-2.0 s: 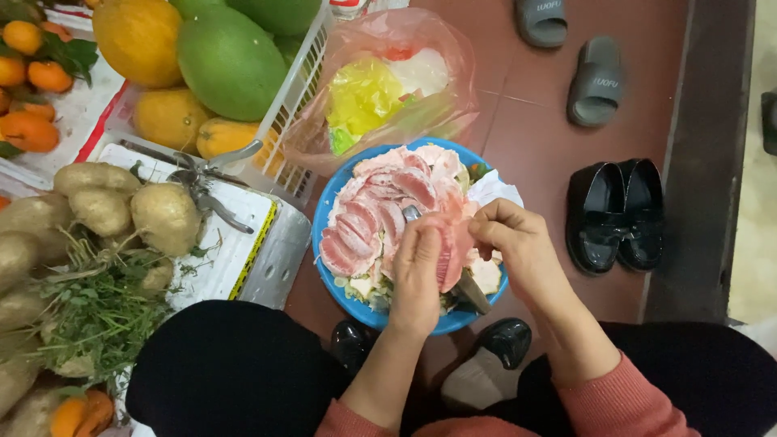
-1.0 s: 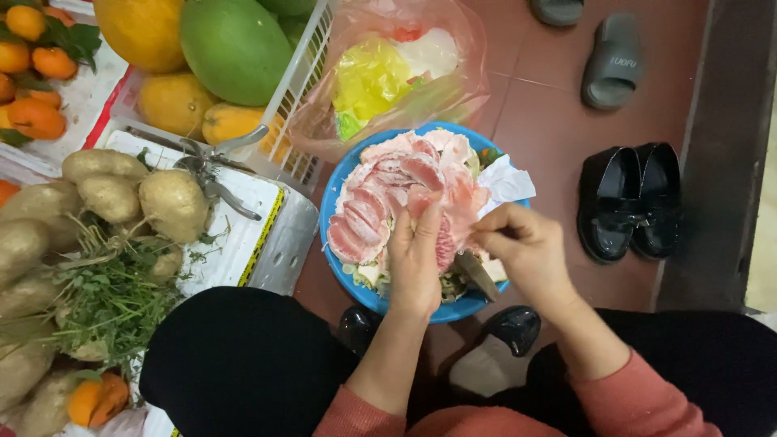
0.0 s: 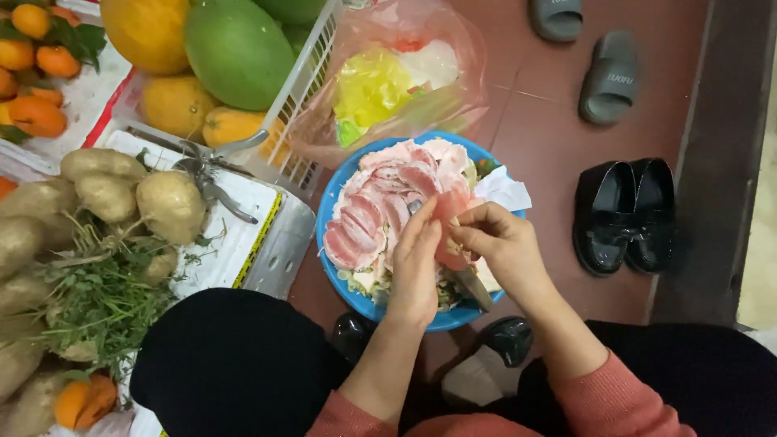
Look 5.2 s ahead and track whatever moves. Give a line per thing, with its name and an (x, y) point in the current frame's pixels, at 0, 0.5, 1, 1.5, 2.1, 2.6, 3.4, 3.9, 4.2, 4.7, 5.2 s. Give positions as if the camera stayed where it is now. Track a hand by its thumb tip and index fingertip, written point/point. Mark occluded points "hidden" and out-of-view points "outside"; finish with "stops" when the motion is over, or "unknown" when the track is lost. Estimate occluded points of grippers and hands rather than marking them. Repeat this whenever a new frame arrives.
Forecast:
peeled pink pomelo segment: (447, 233) (453, 237) (451, 232) (447, 230) (443, 230) (442, 229) (439, 224) (440, 228) (441, 226) (438, 222) (430, 226)
left hand: (439, 219)/(434, 191) (449, 230)/(441, 202) (447, 229)/(432, 198) (440, 227)/(423, 198) (435, 224)/(421, 197) (443, 227)/(416, 194) (441, 224)/(410, 193) (433, 222)/(410, 197) (445, 227)/(410, 194) (450, 230)/(414, 198) (435, 226)/(407, 199)
right hand: (454, 235)/(461, 223) (473, 225)/(471, 222) (469, 231)/(466, 226) (472, 233)/(471, 229) (461, 235)/(459, 230) (454, 250)/(455, 237) (458, 241)/(459, 234) (459, 236)/(461, 221) (449, 255)/(454, 249) (451, 253)/(462, 248) (454, 252)/(459, 231)

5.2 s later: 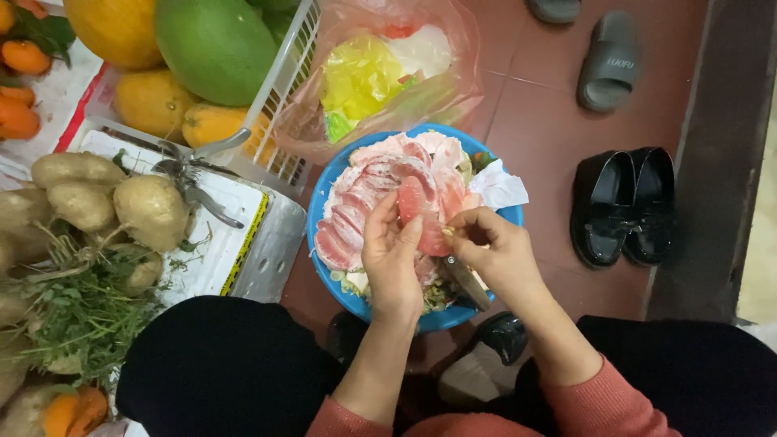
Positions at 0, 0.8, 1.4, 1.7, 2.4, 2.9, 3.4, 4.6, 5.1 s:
peeled pink pomelo segment: (421, 217) (411, 234) (403, 241) (396, 236) (397, 234) (392, 232) (390, 231) (394, 230) (400, 236)
knife with wooden handle: (454, 265) (446, 255) (443, 251) (445, 246) (441, 294) (441, 290) (432, 278) (411, 265) (435, 283)
left hand: (426, 219)/(397, 191) (376, 209)/(390, 189) (364, 203)/(397, 204) (361, 199)/(395, 197) (357, 211)/(380, 197) (352, 212)/(365, 193) (352, 215)/(353, 196) (374, 235)/(345, 204) (359, 215)/(359, 192)
right hand: (446, 244)/(452, 222) (442, 258)/(450, 218) (457, 286)/(455, 239) (458, 265)/(452, 236) (469, 326)/(470, 268) (466, 320)/(474, 261) (458, 318)/(464, 257) (424, 311)/(429, 246) (458, 322)/(452, 256)

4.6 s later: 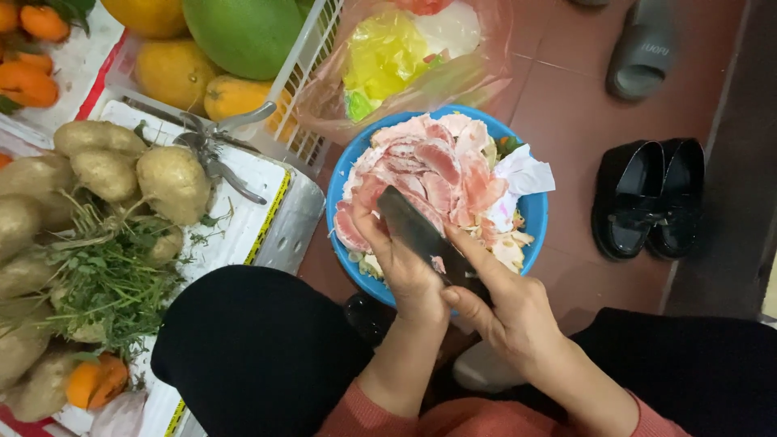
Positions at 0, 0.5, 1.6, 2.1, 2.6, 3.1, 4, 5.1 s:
peeled pink pomelo segment: (419, 216) (425, 223) (432, 217) (427, 221) (432, 218) (438, 218) (447, 217) (462, 221)
knife with wooden handle: (443, 252) (466, 272) (448, 255) (481, 275) (460, 273) (459, 264) (492, 297) (465, 265)
left hand: (399, 220)/(369, 188) (385, 199)/(383, 175) (408, 222)/(384, 195) (385, 194)/(401, 174) (400, 196)/(416, 174) (415, 192)/(424, 181) (421, 190)/(439, 162) (433, 198)/(441, 170)
right hand: (448, 299)/(456, 234) (483, 312)/(477, 244) (453, 307)/(466, 237) (493, 306)/(475, 245) (468, 322)/(480, 252) (482, 310)/(470, 255) (507, 344)/(521, 263) (486, 323)/(501, 245)

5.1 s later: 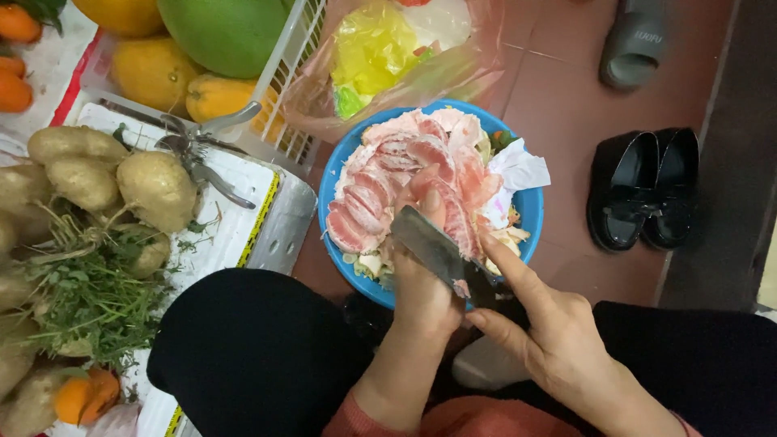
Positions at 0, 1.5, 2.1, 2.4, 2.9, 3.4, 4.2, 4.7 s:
peeled pink pomelo segment: (453, 222) (451, 228) (463, 240) (463, 238) (469, 242) (470, 247) (479, 271) (465, 263)
knife with wooden handle: (456, 267) (492, 288) (481, 265) (481, 272) (477, 257) (486, 259) (522, 269) (581, 220)
left hand: (422, 200)/(430, 170) (427, 200)/(450, 181) (446, 218)/(458, 194) (446, 218)/(458, 187) (446, 218)/(463, 192) (453, 229)/(468, 205) (478, 241)/(497, 222) (465, 232)/(488, 220)
right hand: (479, 325)/(492, 245) (513, 345)/(528, 252) (492, 321)/(507, 234) (498, 325)/(502, 233) (490, 315)/(503, 229) (502, 317)/(506, 230) (548, 307)/(521, 256) (583, 216)/(549, 190)

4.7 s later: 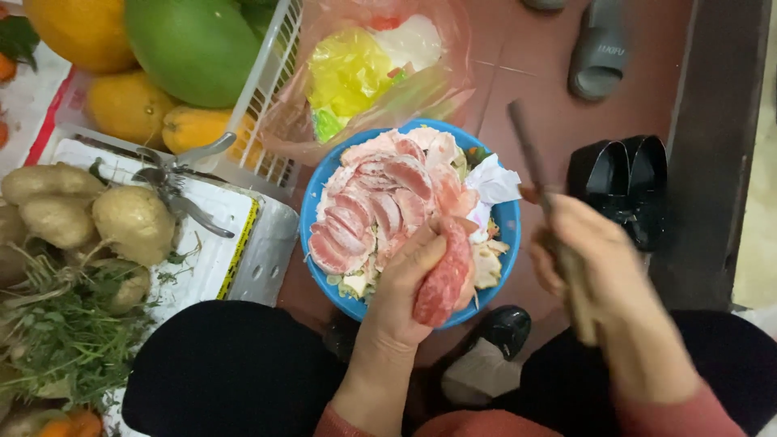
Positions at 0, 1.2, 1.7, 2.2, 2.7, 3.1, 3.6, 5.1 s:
peeled pink pomelo segment: (444, 272) (430, 251) (449, 238) (550, 257) outside outside outside hidden
knife with wooden handle: (552, 225) (469, 270) stops
left hand: (443, 241)/(464, 228) (417, 231)/(437, 195) (426, 218)/(444, 185) (420, 204)/(443, 182) (445, 194)/(454, 178) (774, 375)/outside outside (748, 377)/(738, 376)
right hand: (554, 220)/(523, 196) (574, 225)/(570, 212) (457, 252)/(454, 217) (566, 266)/(559, 235) outside outside outside outside

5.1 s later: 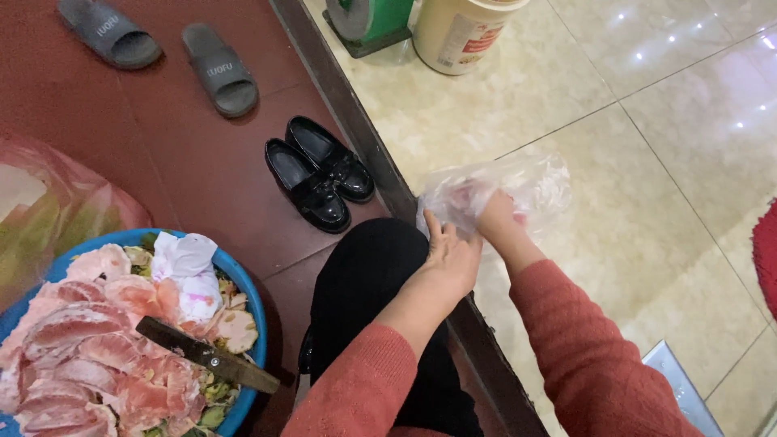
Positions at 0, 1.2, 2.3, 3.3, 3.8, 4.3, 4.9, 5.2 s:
knife with wooden handle: (206, 354) (206, 354) (205, 352) outside outside outside outside outside
pomelo segment with white membrane: hidden hidden (91, 320) outside outside outside outside outside
clear plastic bag of pomelo flesh: (492, 200) (443, 223) hidden hidden hidden hidden hidden hidden
left hand: (458, 255)/(460, 256) (269, 209)/(270, 165) (117, 303)/(123, 291) outside outside outside outside outside
right hand: (460, 199)/(468, 193) (432, 221)/(437, 212) (225, 366)/(212, 326) outside/(147, 386) outside/(156, 389) outside/(121, 392) outside/(145, 391) outside/(124, 396)

